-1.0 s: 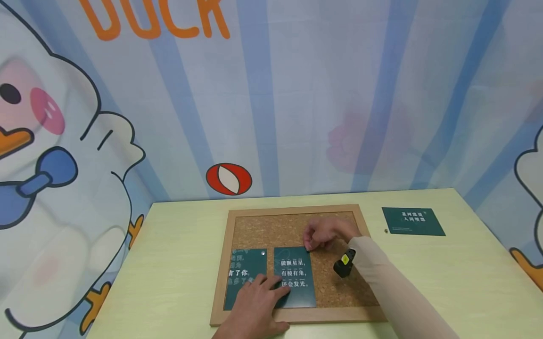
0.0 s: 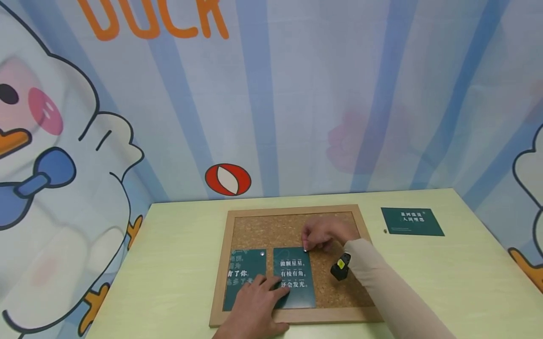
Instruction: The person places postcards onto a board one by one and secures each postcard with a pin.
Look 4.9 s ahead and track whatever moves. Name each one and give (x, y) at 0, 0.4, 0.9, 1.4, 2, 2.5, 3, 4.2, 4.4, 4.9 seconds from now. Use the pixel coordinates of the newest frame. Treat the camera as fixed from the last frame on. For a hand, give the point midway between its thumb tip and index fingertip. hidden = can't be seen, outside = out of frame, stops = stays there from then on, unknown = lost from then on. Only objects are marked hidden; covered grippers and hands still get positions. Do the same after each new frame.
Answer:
right hand: (304, 243) (302, 243) (302, 242) (303, 242) (303, 241) (306, 239) (345, 219) (414, 224) (416, 227) (422, 222)

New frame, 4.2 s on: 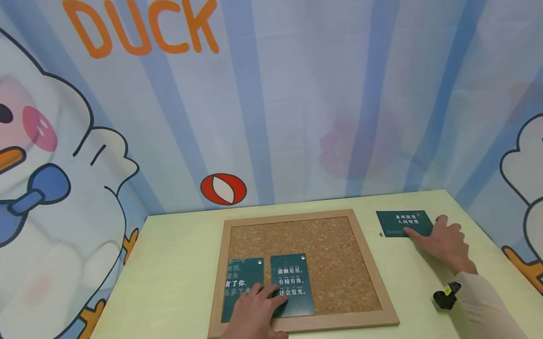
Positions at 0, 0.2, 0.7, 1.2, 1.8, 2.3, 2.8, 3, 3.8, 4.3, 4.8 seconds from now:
green postcard with two lines of white text: (406, 224) (408, 224) (410, 225) (414, 222) (410, 211) (373, 208) (343, 222) (333, 227) (323, 232) stops
right hand: (410, 226) (412, 229) (418, 224) (414, 215) (410, 204) (374, 202) (348, 213) (339, 218) (328, 223) (324, 229) (323, 228)

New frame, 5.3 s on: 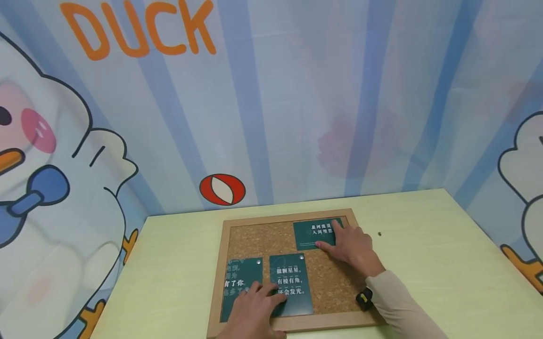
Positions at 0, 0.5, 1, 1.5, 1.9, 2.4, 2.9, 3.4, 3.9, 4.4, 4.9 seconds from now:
silver thumbtack: (379, 234) (379, 234) (379, 234) (379, 234) (379, 234) (374, 231) (369, 228) (364, 225) (341, 219) (335, 219) (336, 220)
left hand: (287, 305) (292, 292) (290, 232) (286, 221) stops
right hand: (320, 228) (320, 228) (320, 228) (321, 228) (322, 228) (343, 218) (368, 228) (355, 221) (335, 215) stops

